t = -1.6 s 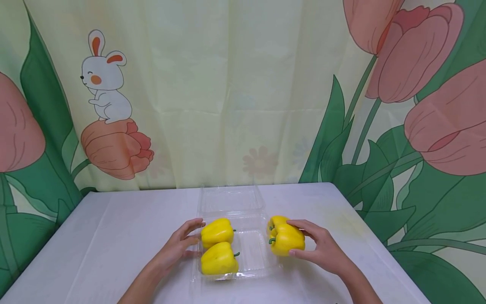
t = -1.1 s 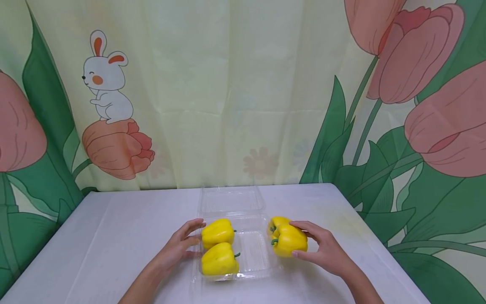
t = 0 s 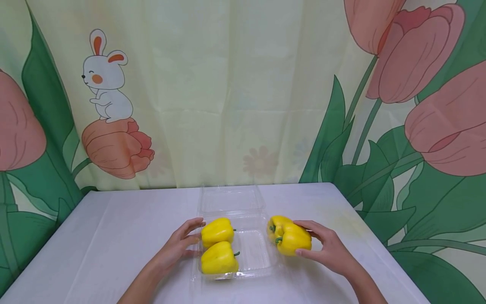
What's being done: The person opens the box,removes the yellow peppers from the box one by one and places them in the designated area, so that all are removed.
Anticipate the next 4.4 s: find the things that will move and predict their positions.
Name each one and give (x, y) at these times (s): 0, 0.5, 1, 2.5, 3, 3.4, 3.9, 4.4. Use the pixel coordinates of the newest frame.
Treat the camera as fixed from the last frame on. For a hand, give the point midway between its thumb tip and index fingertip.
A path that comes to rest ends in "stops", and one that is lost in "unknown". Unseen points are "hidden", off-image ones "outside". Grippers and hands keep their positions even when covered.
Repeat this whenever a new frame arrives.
yellow bell pepper: (294, 240) (296, 240) (297, 240) (299, 244) (299, 246) (299, 249) (300, 251) (298, 254)
right hand: (297, 236) (299, 236) (300, 237) (301, 240) (301, 242) (301, 245) (303, 247) (301, 251)

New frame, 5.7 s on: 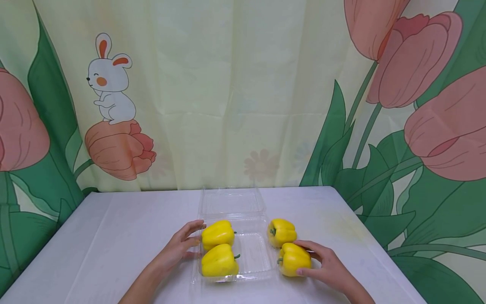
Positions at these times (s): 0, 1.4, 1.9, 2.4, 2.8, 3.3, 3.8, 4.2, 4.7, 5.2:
right hand: (297, 256) (299, 254) (298, 249) (296, 248) (291, 248) (283, 247) (275, 247) (269, 248) (261, 249) (259, 248)

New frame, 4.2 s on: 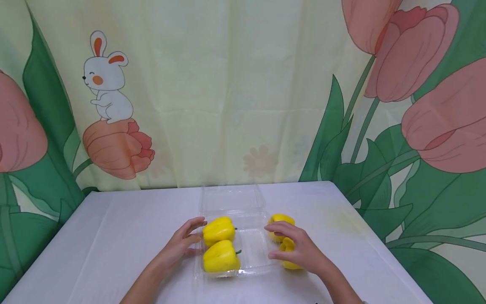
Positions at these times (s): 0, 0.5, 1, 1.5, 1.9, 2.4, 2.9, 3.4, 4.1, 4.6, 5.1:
right hand: (269, 243) (262, 244) (259, 243) (256, 244) (251, 245) (246, 247) (243, 249) (238, 251) (234, 253) (231, 252) (229, 254)

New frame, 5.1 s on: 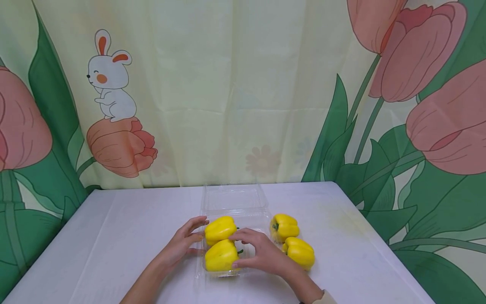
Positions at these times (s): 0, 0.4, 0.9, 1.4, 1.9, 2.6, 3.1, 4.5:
yellow bell pepper: (222, 257) (222, 257) (222, 257) (222, 256) (223, 256) (224, 254) (225, 251) (230, 246)
right hand: (231, 253) (231, 254) (230, 254) (230, 254) (230, 254) (231, 251) (234, 245) (239, 241)

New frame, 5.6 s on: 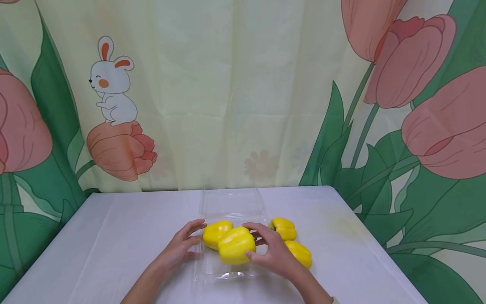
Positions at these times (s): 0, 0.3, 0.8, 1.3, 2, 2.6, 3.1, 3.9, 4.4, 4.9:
yellow bell pepper: (237, 246) (240, 245) (244, 244) (250, 240) (259, 233) (267, 229) (275, 224) (284, 220) (290, 218) (299, 216)
right hand: (247, 240) (249, 239) (253, 238) (259, 234) (268, 230) (277, 226) (286, 220) (296, 216) (302, 215) (310, 214)

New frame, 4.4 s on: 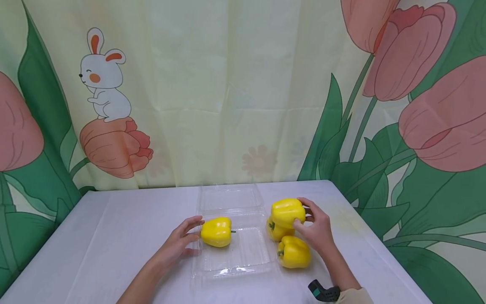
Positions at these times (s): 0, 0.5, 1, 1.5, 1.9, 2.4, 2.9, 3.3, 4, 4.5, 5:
yellow bell pepper: (289, 213) (297, 211) (302, 211) (303, 211) (305, 209) (308, 211) (306, 213) (305, 218) stops
right hand: (300, 210) (308, 208) (313, 208) (314, 207) (317, 206) (320, 207) (317, 210) (316, 214) (315, 216) (316, 214) (317, 212)

